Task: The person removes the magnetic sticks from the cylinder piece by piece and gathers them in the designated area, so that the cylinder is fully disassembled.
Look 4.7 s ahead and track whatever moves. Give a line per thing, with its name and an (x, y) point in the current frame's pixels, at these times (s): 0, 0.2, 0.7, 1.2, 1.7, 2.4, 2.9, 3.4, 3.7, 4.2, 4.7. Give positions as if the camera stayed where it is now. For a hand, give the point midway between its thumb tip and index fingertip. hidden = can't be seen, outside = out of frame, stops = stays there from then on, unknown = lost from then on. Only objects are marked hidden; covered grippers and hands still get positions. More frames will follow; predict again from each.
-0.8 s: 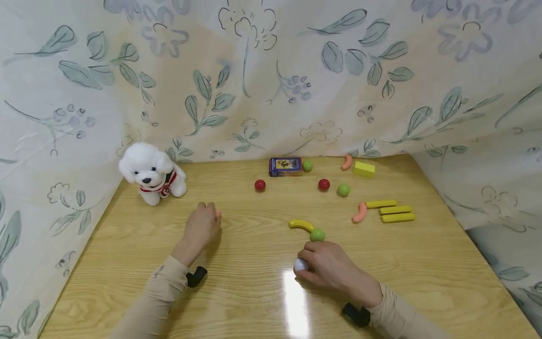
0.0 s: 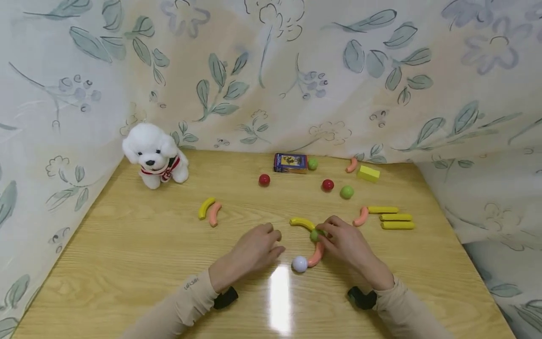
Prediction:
yellow curved magnetic stick: (302, 222) (301, 223) (289, 230) (282, 246) (283, 243) hidden hidden (217, 216) stops
green magnetic ball: (316, 235) (314, 235) (305, 237) (296, 239) (296, 239) (300, 238) (299, 238) (283, 250) (281, 247) hidden hidden
pink curved magnetic stick: (318, 255) (313, 255) (309, 257) (311, 258) (312, 261) (317, 260) (314, 254) (299, 244) (294, 242) (298, 241) (294, 239)
white magnetic ball: (300, 264) (298, 263) (295, 271) (309, 276) (312, 276) (312, 276) (314, 275) (313, 263) (312, 256) (310, 243) (309, 244)
left hand: (282, 246) (300, 266) (296, 257) (284, 246) (282, 246) (221, 214) (234, 215) (276, 241) (284, 251) stops
right hand: (320, 234) (317, 236) (309, 238) (305, 240) (300, 241) (304, 241) (316, 245) (303, 246) (301, 239) (307, 245) (307, 243)

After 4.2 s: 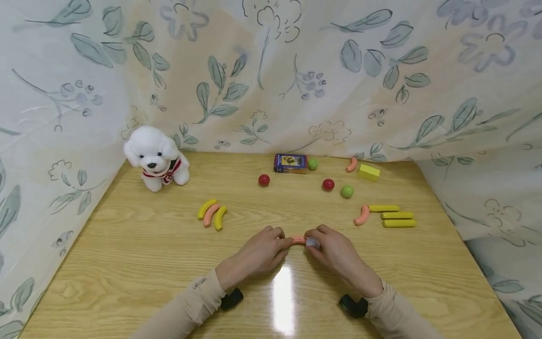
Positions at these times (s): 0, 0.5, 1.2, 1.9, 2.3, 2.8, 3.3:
green magnetic ball: hidden hidden (276, 248) (275, 243) (284, 238) (285, 235) hidden
pink curved magnetic stick: (299, 240) (295, 238) (291, 243) (289, 243) (295, 253) (297, 256) hidden
white magnetic ball: (312, 242) (310, 243) (334, 193) stops
left hand: (291, 249) (289, 248) (283, 250) (279, 246) (288, 240) (288, 234) unknown
right hand: (308, 245) (308, 243) (339, 191) (297, 246) (302, 258) (302, 262) unknown

